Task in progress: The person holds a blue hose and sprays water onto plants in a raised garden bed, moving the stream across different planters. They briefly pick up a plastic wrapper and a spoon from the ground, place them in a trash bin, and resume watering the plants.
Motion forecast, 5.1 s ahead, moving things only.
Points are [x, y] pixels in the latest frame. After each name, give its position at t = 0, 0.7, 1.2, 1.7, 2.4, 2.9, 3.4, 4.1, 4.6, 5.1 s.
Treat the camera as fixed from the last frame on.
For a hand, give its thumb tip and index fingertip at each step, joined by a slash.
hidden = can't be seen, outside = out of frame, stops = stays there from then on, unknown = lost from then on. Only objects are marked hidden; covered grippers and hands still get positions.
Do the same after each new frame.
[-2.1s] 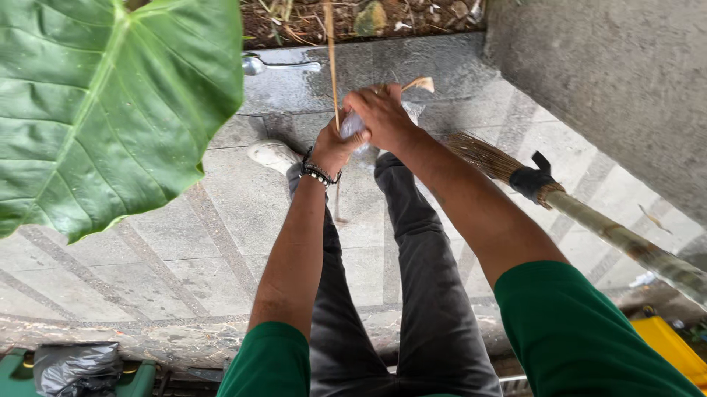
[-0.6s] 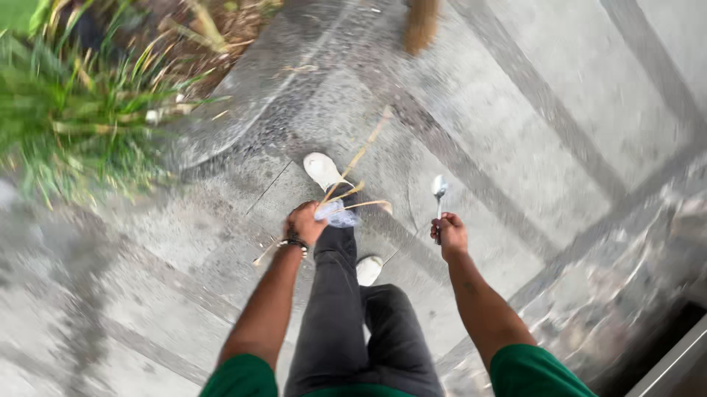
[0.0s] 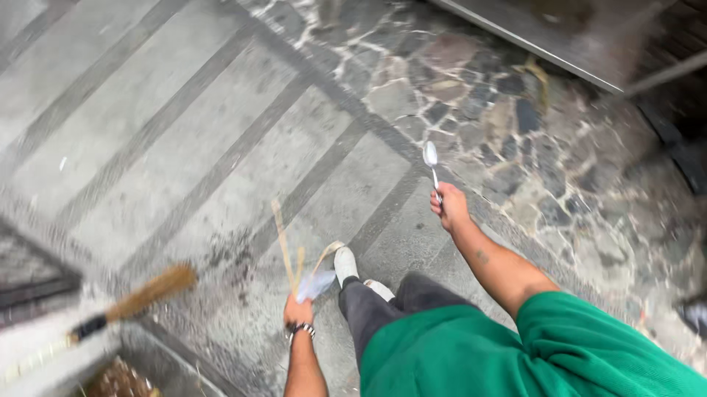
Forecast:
plastic wrapper bunched with dry stalks: [310, 281] [361, 101] [446, 12] outside outside [617, 5] outside outside outside hidden
metal spoon: [434, 174] outside outside outside outside outside hidden hidden hidden hidden
left hand: [311, 296]/[299, 288] [364, 115]/[350, 108] [440, 25]/[431, 15] outside outside outside outside outside unknown
right hand: [436, 187]/[436, 187] [580, 25]/[580, 24] outside outside outside outside outside outside outside outside

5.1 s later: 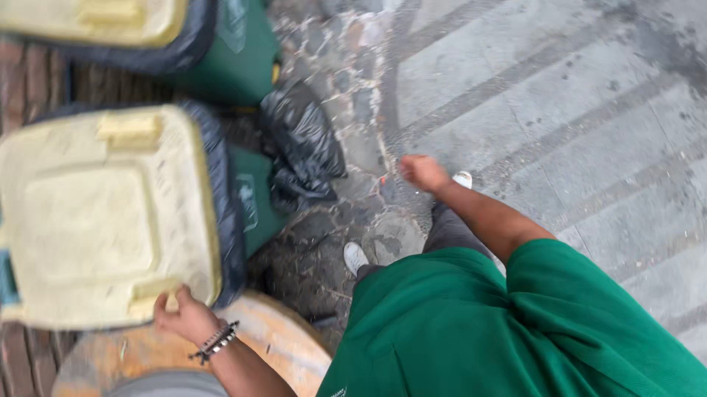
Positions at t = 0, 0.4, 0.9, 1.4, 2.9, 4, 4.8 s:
left hand: [183, 278]/[170, 281] [380, 128]/[380, 131] [504, 31]/[501, 39] outside outside outside outside
right hand: [401, 161]/[398, 165] [593, 205]/[595, 206] [648, 186]/[642, 190] [699, 165]/[690, 167] outside outside outside

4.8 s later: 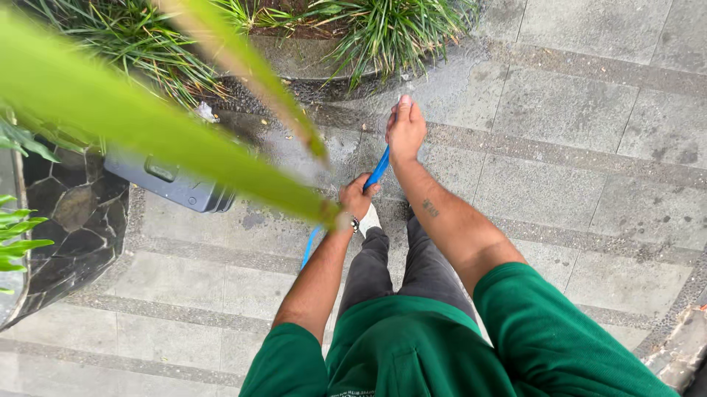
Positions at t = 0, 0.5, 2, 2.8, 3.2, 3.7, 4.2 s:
blue garden hose: [376, 176] [379, 190] [401, 214] [403, 219] [406, 216] stops
left hand: [379, 185]/[373, 177] [379, 211]/[372, 198] [386, 241]/[383, 225] [387, 244]/[384, 230] [388, 243]/[385, 227] stops
right hand: [405, 98]/[395, 113] [417, 111]/[406, 129] [457, 136]/[444, 155] [457, 142]/[445, 159] [459, 137]/[448, 156] [461, 130]/[447, 149] [458, 131]/[446, 149]

